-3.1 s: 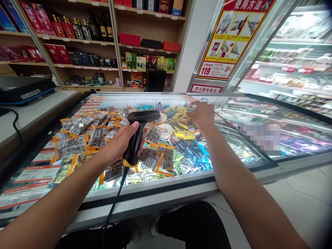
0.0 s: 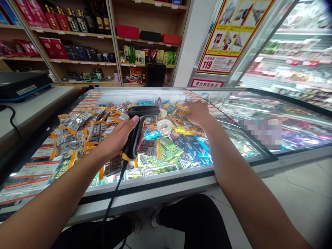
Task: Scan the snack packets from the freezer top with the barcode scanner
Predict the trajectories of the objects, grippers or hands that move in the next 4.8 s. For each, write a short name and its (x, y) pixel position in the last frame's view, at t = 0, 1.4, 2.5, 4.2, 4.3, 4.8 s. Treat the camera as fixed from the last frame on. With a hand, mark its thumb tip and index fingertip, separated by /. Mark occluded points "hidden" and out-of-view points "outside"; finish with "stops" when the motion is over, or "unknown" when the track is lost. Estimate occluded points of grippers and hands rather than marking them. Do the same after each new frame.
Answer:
black and yellow barcode scanner: (136, 130) (132, 126) (134, 127) (135, 123) (134, 123) (136, 129)
orange-edged snack packet: (149, 147) (167, 112) hidden hidden hidden hidden
orange-edged snack packet: hidden (149, 119) (157, 116) hidden hidden hidden
left hand: (140, 115)/(142, 130) (134, 108)/(140, 127) (138, 112)/(141, 126) (137, 106)/(140, 126) (136, 107)/(140, 126) (138, 111)/(143, 128)
right hand: (186, 112)/(182, 106) (170, 111)/(172, 110) (162, 114)/(157, 103) (153, 121)/(152, 112) (151, 122)/(155, 106) (156, 116)/(154, 105)

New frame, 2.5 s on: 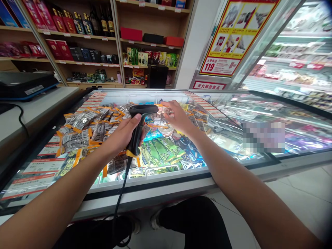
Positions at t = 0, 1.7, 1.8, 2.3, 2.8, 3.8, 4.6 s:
black and yellow barcode scanner: (138, 127) (138, 123) (138, 123) (140, 129) (144, 129) (123, 113) (139, 127)
orange-edged snack packet: hidden (153, 119) (153, 116) (157, 117) (172, 119) (176, 129) hidden
orange-edged snack packet: hidden hidden hidden hidden hidden (142, 131) (167, 113)
left hand: (142, 113)/(144, 126) (141, 106)/(144, 126) (141, 108)/(144, 126) (141, 111)/(146, 128) (151, 123)/(150, 132) (120, 94)/(132, 111) (144, 114)/(144, 129)
right hand: (164, 114)/(159, 104) (155, 122)/(154, 113) (154, 122)/(157, 107) (158, 117)/(156, 106) (173, 101)/(169, 103) (167, 110)/(167, 111) (164, 108)/(163, 102)

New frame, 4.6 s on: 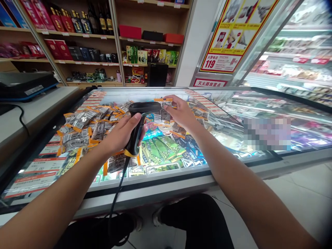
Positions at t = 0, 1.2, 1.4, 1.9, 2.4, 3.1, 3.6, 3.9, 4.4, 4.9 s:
black and yellow barcode scanner: (139, 125) (127, 114) (132, 122) (134, 123) (124, 113) (129, 118) (135, 124) (136, 124) (131, 118) (122, 113)
orange-edged snack packet: hidden (151, 115) (152, 116) (158, 114) (171, 111) hidden hidden hidden hidden hidden
orange-edged snack packet: hidden hidden hidden hidden (141, 123) (151, 119) (161, 115) (162, 114) hidden hidden
left hand: (143, 112)/(143, 128) (127, 97)/(136, 116) (138, 107)/(137, 122) (140, 110)/(139, 123) (124, 97)/(132, 112) (132, 103)/(136, 116) (141, 113)/(139, 129) (141, 113)/(140, 127) (133, 103)/(139, 117) (117, 93)/(131, 111)
right hand: (164, 106)/(162, 100) (147, 125)/(152, 107) (154, 119)/(155, 103) (161, 117)/(159, 105) (167, 113)/(163, 108) (162, 119)/(153, 110) (163, 112)/(162, 108) (166, 111)/(165, 103) (150, 126)/(156, 123) unknown

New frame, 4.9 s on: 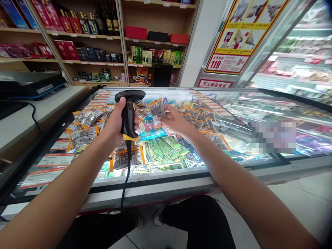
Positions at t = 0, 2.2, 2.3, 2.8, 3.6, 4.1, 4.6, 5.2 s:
black and yellow barcode scanner: (129, 113) (118, 106) (119, 106) (119, 105) (136, 119) (132, 115) (133, 116) (139, 131)
orange-edged snack packet: hidden (141, 113) (140, 114) (139, 110) (160, 106) (177, 114) hidden hidden
orange-edged snack packet: hidden hidden hidden (149, 131) (149, 131) (149, 131) (147, 132) (167, 110)
left hand: (125, 93)/(137, 111) (111, 86)/(126, 103) (111, 88)/(126, 103) (111, 85)/(125, 104) (140, 107)/(142, 122) (134, 101)/(142, 113) (136, 101)/(140, 116) (145, 126)/(139, 137)

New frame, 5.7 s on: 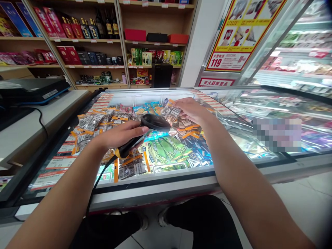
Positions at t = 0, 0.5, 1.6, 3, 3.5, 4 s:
black and yellow barcode scanner: (141, 133) (135, 122) (131, 116) (137, 121) (117, 106) (129, 115)
orange-edged snack packet: hidden hidden (147, 117) (165, 111) hidden hidden
orange-edged snack packet: hidden hidden hidden hidden (136, 128) (155, 106)
left hand: (147, 128)/(142, 139) (141, 110)/(140, 124) (134, 101)/(141, 115) (138, 105)/(143, 120) (110, 88)/(123, 102) (126, 96)/(136, 111)

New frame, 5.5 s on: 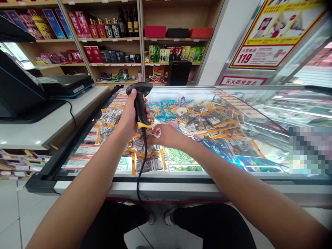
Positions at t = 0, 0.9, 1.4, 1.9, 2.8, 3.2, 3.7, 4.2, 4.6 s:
black and yellow barcode scanner: (141, 104) (156, 116) (143, 105) (145, 106) (148, 108) (141, 104) stops
orange-edged snack packet: (149, 138) (183, 109) hidden hidden hidden hidden hidden hidden hidden
orange-edged snack packet: hidden hidden (151, 139) (163, 126) (176, 95) (175, 121) (188, 125) hidden hidden
left hand: (135, 85)/(150, 98) (160, 99)/(164, 118) (139, 85)/(149, 102) (144, 86)/(153, 104) (144, 87)/(157, 105) (134, 83)/(148, 99) (135, 84)/(149, 100) (133, 82)/(147, 99) (132, 82)/(148, 97)
right hand: (145, 142)/(153, 136) (180, 102)/(183, 100) (167, 117)/(168, 115) (166, 125)/(166, 120) (180, 101)/(187, 99) (179, 114)/(182, 104) (178, 125)/(182, 120) (158, 121)/(161, 128) (157, 165)/(157, 154)

